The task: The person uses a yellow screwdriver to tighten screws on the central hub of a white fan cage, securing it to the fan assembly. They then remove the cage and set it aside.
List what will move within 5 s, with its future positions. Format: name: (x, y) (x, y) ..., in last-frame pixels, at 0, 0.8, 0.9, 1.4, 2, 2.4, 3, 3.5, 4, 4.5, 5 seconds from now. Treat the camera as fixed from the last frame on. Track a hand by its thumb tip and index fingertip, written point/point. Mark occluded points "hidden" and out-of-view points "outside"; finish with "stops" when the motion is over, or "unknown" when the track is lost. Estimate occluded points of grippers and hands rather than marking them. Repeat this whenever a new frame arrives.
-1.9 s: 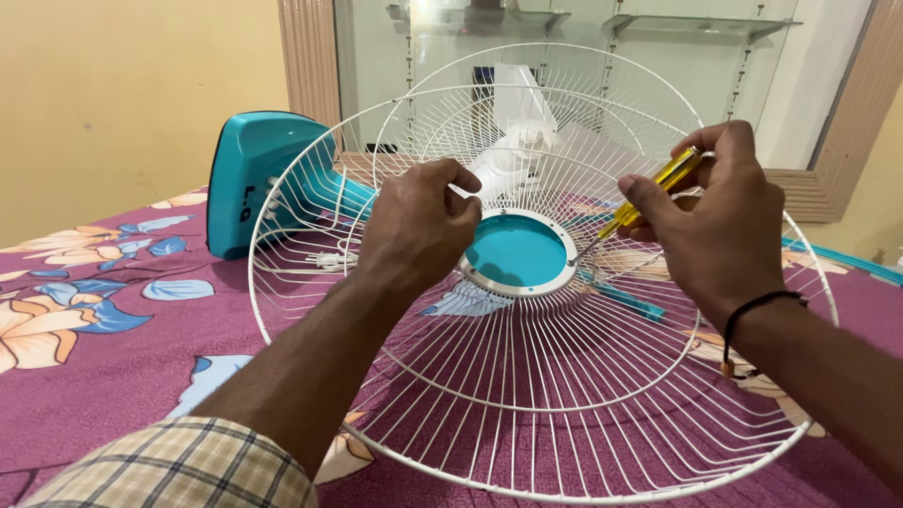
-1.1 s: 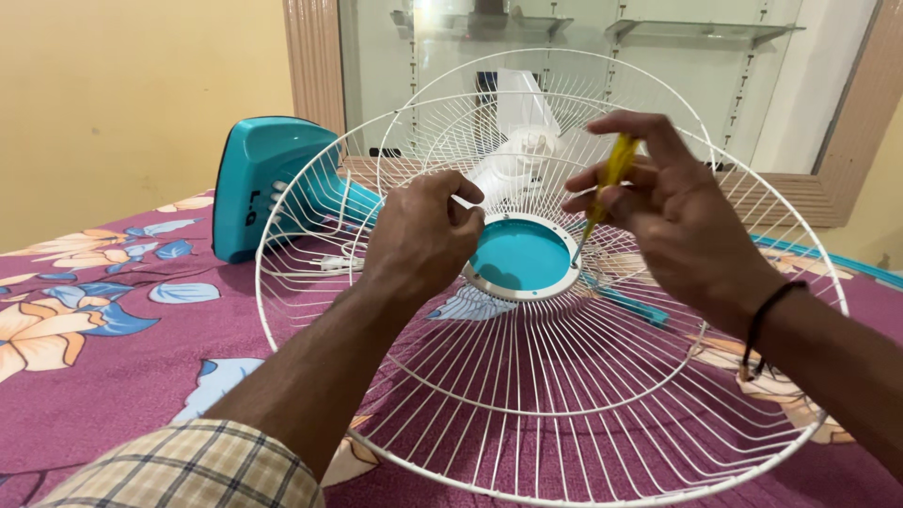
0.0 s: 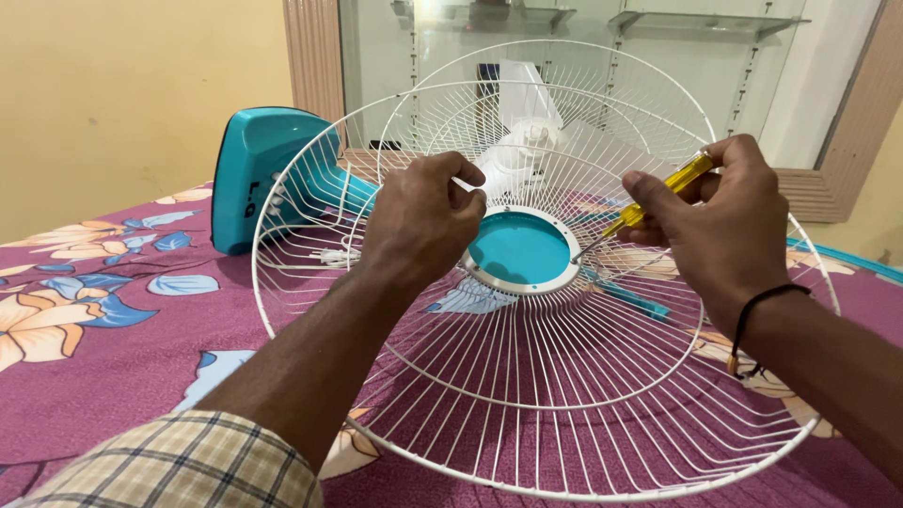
yellow screwdriver: (646, 203) (612, 179) (622, 185) (656, 197) (646, 200) (626, 182) (678, 186) (660, 195) (647, 199) (612, 187) (690, 177)
right hand: (639, 175)/(687, 161) (620, 183)/(601, 105) (629, 188)/(621, 109) (655, 167)/(698, 161) (633, 183)/(675, 174) (614, 188)/(636, 100) (678, 155)/(709, 159) (652, 171)/(685, 166) (627, 183)/(670, 177) (603, 199)/(614, 102) (698, 148)/(751, 118)

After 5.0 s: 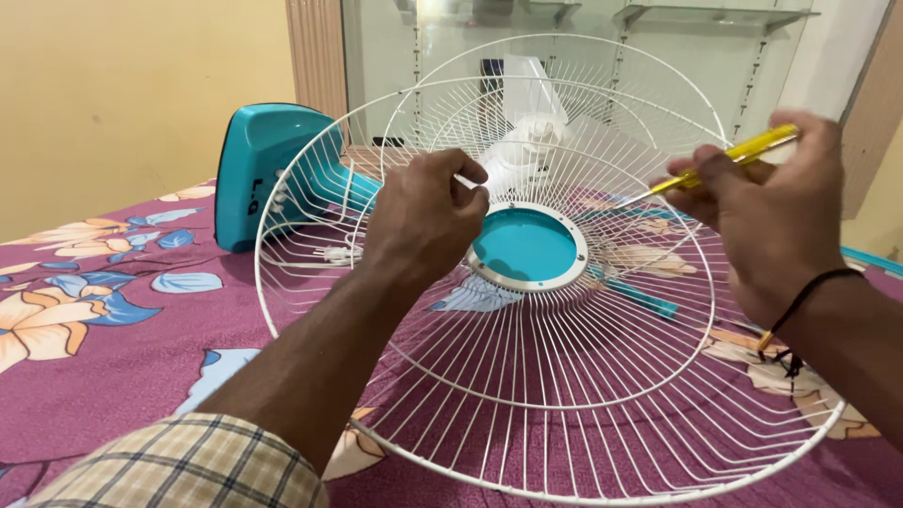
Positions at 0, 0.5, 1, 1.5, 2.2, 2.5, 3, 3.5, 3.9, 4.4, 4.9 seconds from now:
yellow screwdriver: (698, 172) (664, 197) (657, 199) (622, 168) (691, 138) (658, 192) (650, 194) (649, 195) (627, 182) (667, 169) (664, 199)
right hand: (707, 143)/(762, 111) (658, 173)/(700, 158) (639, 179)/(685, 169) (603, 175)/(622, 138) (688, 111)/(746, 92) (643, 171)/(696, 146) (628, 177)/(687, 153) (627, 179)/(687, 152) (616, 187)/(626, 120) (665, 168)/(705, 110) (639, 179)/(701, 157)

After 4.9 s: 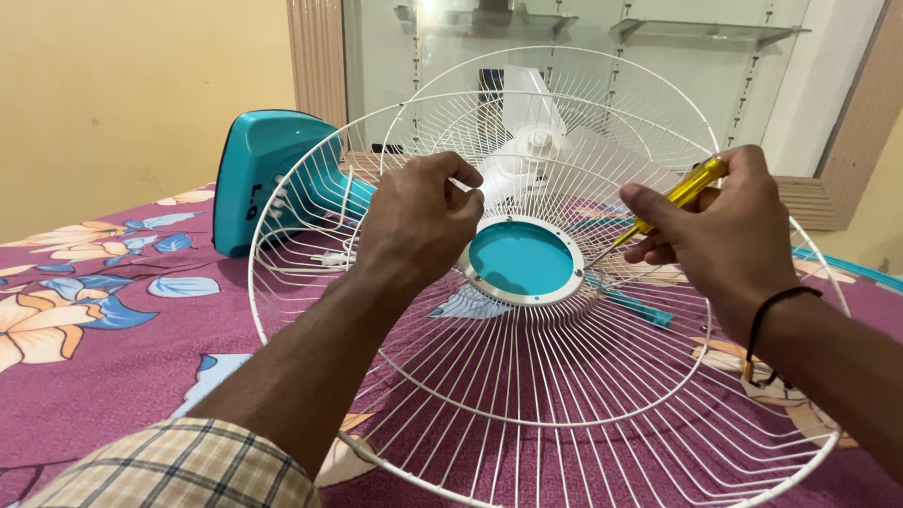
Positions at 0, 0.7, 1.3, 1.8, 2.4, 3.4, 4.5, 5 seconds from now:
right hand: (636, 190)/(697, 169) (620, 195)/(679, 170) (615, 197)/(674, 171) (621, 191)/(675, 161) (612, 200)/(667, 168) (666, 177)/(705, 157) (612, 197)/(670, 178) (617, 186)/(678, 172)

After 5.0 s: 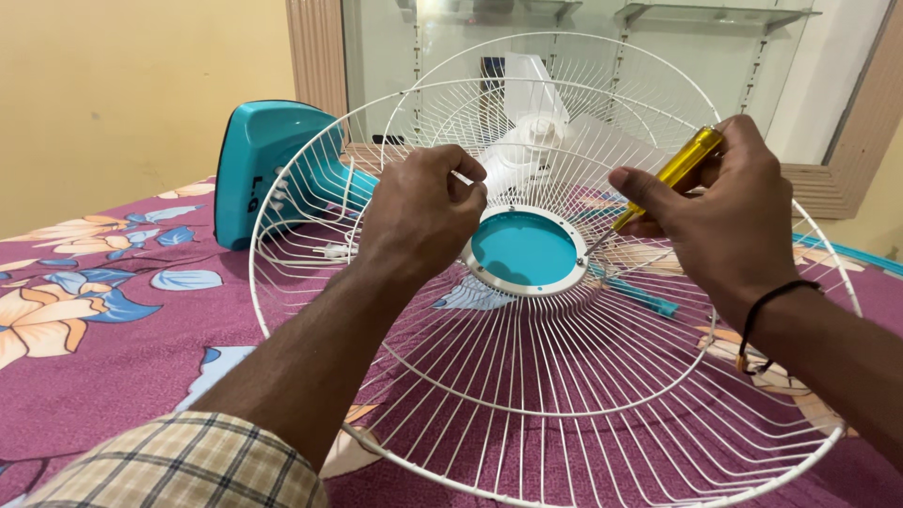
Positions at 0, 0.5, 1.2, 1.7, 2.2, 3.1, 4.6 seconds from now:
yellow screwdriver: (659, 188) (651, 192) (650, 189) (689, 167) (632, 225) (523, 390) (523, 390)
small metal screw: (581, 261) (581, 262) (583, 258) (582, 260) (582, 260) (584, 261) (596, 235)
right hand: (623, 174)/(685, 160) (614, 183)/(675, 160) (635, 200)/(665, 124) (682, 153)/(719, 126) (630, 251)/(652, 217) (581, 261)/(593, 239) (597, 235)/(601, 245)

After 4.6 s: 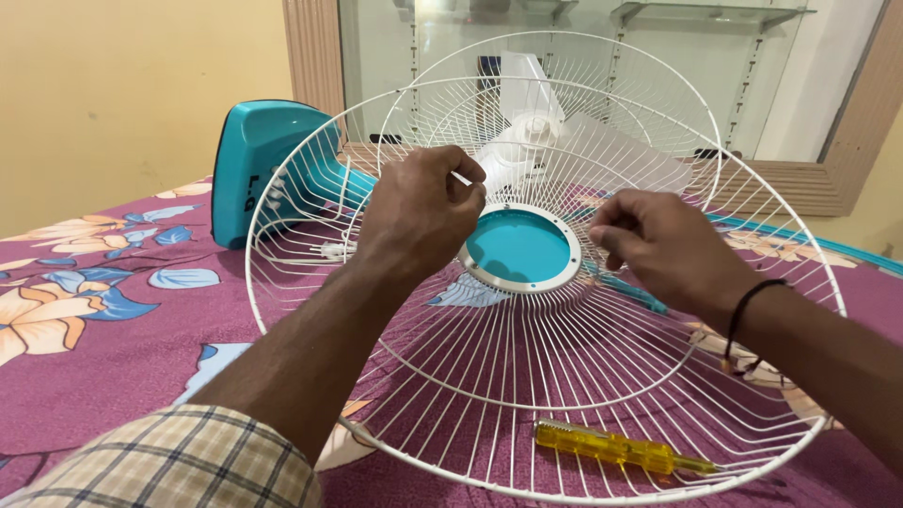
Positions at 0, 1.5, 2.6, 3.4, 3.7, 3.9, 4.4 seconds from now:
white wire fan cage with teal hub: (518, 247) (518, 242) (442, 223) (439, 227) (444, 222) (447, 222) (457, 223)
small metal screw: (590, 233) (606, 273) (742, 342) (731, 367) (731, 367) hidden hidden
left hand: (478, 195)/(473, 182) (593, 291)/(547, 232) (514, 242)/(475, 217) (508, 241)/(470, 226) (513, 231)/(465, 208) (489, 200)/(453, 181) (411, 199)/(399, 174)
right hand: (591, 232)/(595, 243) (618, 262)/(622, 255) (741, 346)/(757, 320) (758, 333)/(758, 311) (752, 276)/(752, 272) (673, 251)/(698, 268) (503, 403)/(463, 357)

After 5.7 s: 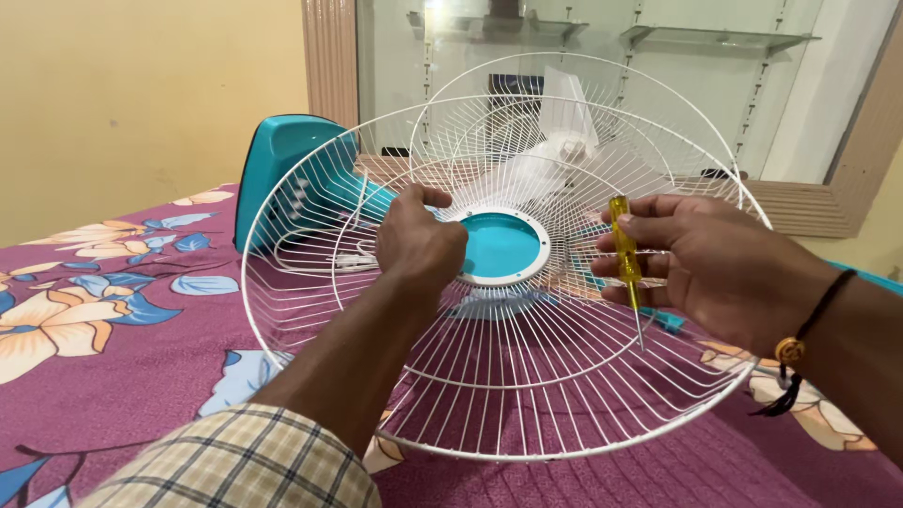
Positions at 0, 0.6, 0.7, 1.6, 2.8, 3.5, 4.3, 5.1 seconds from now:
white wire fan cage with teal hub: (495, 246) (480, 247) (474, 245) (471, 266) (490, 244) (519, 300) (525, 309) (527, 302)
yellow screwdriver: (628, 265) (735, 179) (715, 191) hidden hidden (751, 224) (621, 159) (562, 202)
left hand: (453, 251)/(440, 207) (426, 223)/(410, 205) (376, 193)/(358, 175) (252, 221)/(275, 234) (285, 215)/(298, 236) (327, 232)/(334, 252) (461, 212)/(458, 204) (477, 244)/(462, 232)
right hand: (622, 219)/(604, 229) (703, 129)/(721, 127) (683, 162)/(695, 151) (728, 164)/(725, 169) (622, 251)/(613, 271) (724, 236)/(723, 268) (635, 129)/(603, 157) (570, 185)/(564, 197)

